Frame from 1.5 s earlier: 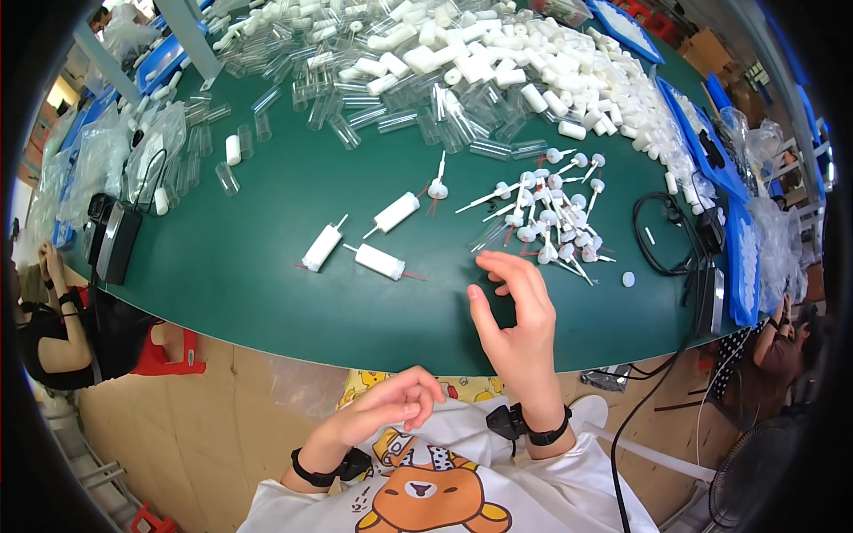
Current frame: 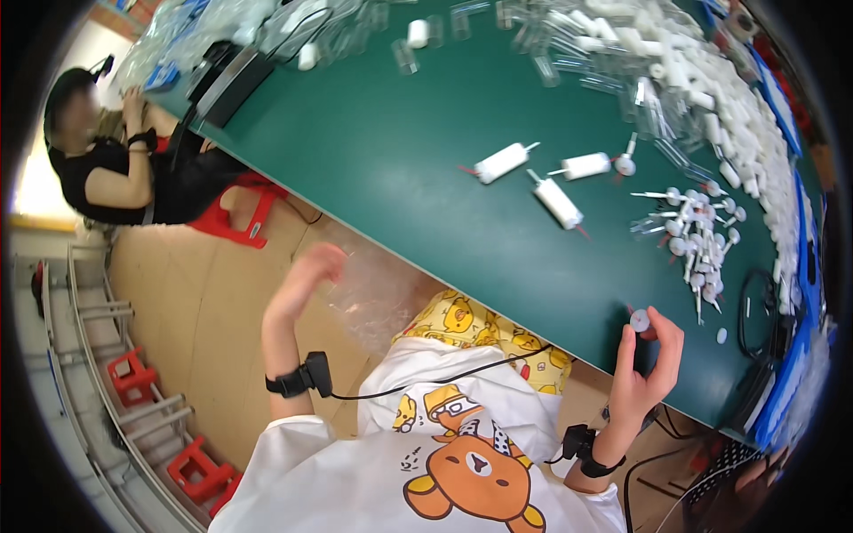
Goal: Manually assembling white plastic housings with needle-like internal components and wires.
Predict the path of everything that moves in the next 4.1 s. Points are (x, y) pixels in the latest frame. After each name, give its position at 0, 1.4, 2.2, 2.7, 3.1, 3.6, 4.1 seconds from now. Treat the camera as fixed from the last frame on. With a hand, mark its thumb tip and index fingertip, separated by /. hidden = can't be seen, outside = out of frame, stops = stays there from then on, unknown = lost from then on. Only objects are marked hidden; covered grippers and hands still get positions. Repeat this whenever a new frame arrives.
white cap with needle stem and red wires: (640, 321) (598, 298) (601, 308) (606, 315) (605, 315) (601, 308) (586, 313)
clear plastic bag: (373, 296) (373, 296) (373, 296) (377, 289) (377, 292) (359, 292) (326, 288)
left hand: (329, 265)/(340, 266) (476, 271)/(476, 265) (368, 248)/(361, 248) (361, 242)/(353, 232) (362, 270)/(351, 257) (323, 292)/(330, 296) (241, 284)/(243, 289)
right hand: (630, 328)/(652, 312) (598, 309)/(610, 288) (596, 316)/(618, 296) (600, 321)/(622, 304) (602, 320)/(624, 304) (596, 311)/(617, 297) (583, 317)/(603, 300)

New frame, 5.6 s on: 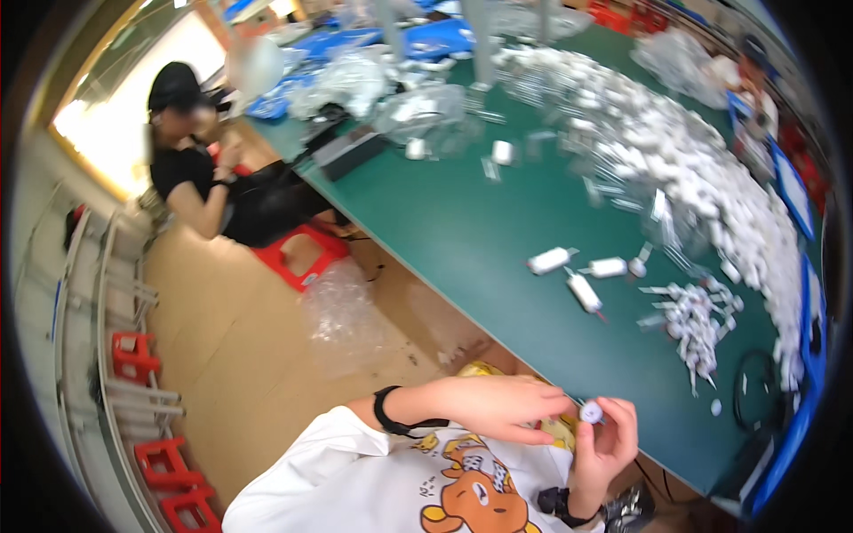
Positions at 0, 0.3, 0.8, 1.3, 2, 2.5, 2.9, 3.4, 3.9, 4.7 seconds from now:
white cap with needle stem and red wires: (590, 413) (609, 420) (647, 403) (652, 403) (647, 401) (651, 398) (643, 413) (596, 428) (594, 427) (583, 438)
white cylindrical housing: hidden hidden hidden hidden hidden hidden (614, 398) (565, 412) (563, 417) (555, 427)
left hand: (547, 440)/(557, 418) (573, 443)/(575, 426) (593, 409)/(599, 395) (641, 371)/(657, 349) (664, 182)/(659, 158) (638, 142)/(639, 136) (609, 413)/(634, 375) (564, 416)/(573, 394) (559, 415)/(570, 401) (555, 423)/(571, 409)
right hand: (583, 421)/(601, 400) (600, 430)/(624, 405) (641, 404)/(653, 390) (648, 404)/(656, 391) (643, 402)/(651, 392) (646, 401)/(656, 390) (643, 415)/(650, 401) (591, 430)/(598, 413) (593, 430)/(595, 412) (575, 440)/(582, 423)

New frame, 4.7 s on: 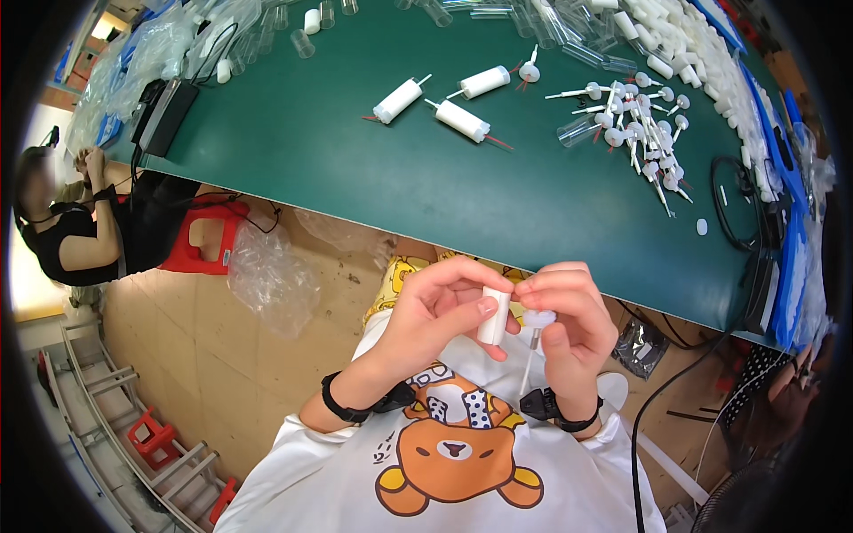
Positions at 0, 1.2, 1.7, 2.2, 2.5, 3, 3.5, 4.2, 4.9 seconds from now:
white cap with needle stem and red wires: (538, 320) (529, 292) (527, 300) (536, 296) (533, 295) (558, 289) (655, 245) (661, 280) (610, 336)
white cylindrical housing: (493, 316) (512, 309) (509, 311) (515, 310) (513, 306) (530, 295) (633, 256) (633, 279) (577, 330)
clear plastic tube: (576, 131) (576, 131) (576, 131) (576, 131) (576, 131) (576, 131) (576, 131) (555, 251) (532, 326)
left hand: (490, 311)/(504, 284) (520, 322)/(519, 258) (513, 319)/(520, 271) (521, 332)/(538, 262) (516, 331)/(527, 262) (531, 315)/(551, 234) (569, 225)/(582, 195) (546, 268)/(567, 225) (539, 353)/(547, 310)
right hand: (528, 326)/(528, 299) (517, 305)/(532, 274) (527, 306)/(535, 278) (549, 290)/(546, 276) (544, 291)/(541, 275) (528, 313)/(532, 268) (652, 252)/(631, 231) (633, 286)/(639, 255) (548, 350)/(574, 317)

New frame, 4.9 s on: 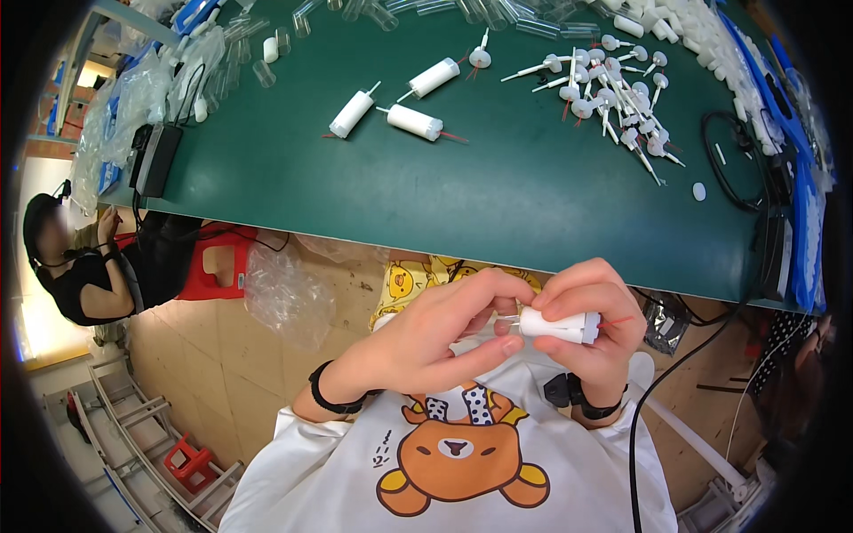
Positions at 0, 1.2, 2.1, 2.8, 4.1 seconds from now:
white cap with needle stem and red wires: (589, 328) (538, 273) (505, 279) (489, 293) (498, 289)
white cylindrical housing: (552, 324) (526, 300) (500, 305) (480, 312) (495, 303)
clear plastic tube: (501, 324) (521, 310) (498, 309) (480, 314) (498, 293)
left hand: (515, 350)/(520, 305) (509, 305)/(551, 305) (496, 278)/(533, 267) (483, 275)/(502, 307) (510, 301)/(511, 318)
right hand: (523, 347)/(544, 311) (564, 296)/(581, 247) (522, 294)/(517, 273) (523, 332)/(523, 291) (462, 334)/(458, 303)

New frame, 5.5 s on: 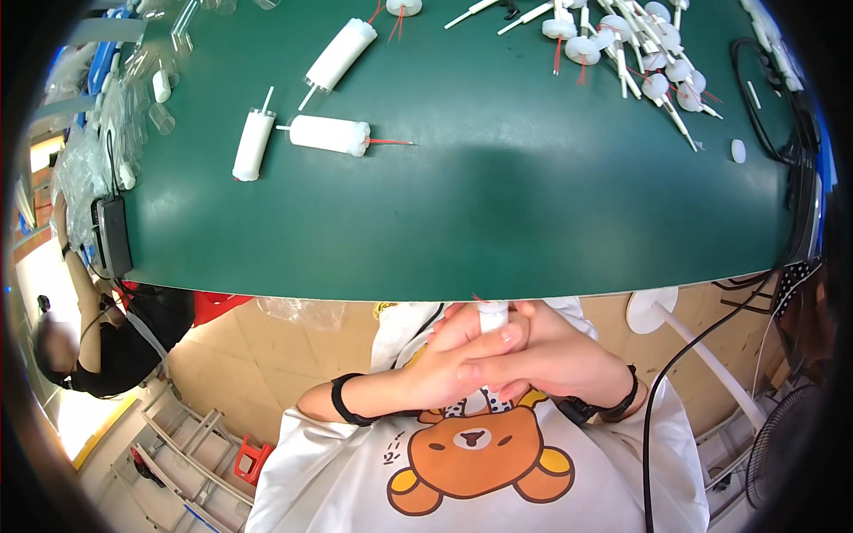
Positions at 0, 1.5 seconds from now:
white cylindrical housing: (493, 322) (487, 302)
left hand: (508, 320)/(512, 336) (509, 299)/(521, 302)
right hand: (468, 368)/(451, 320) (479, 328)/(462, 296)

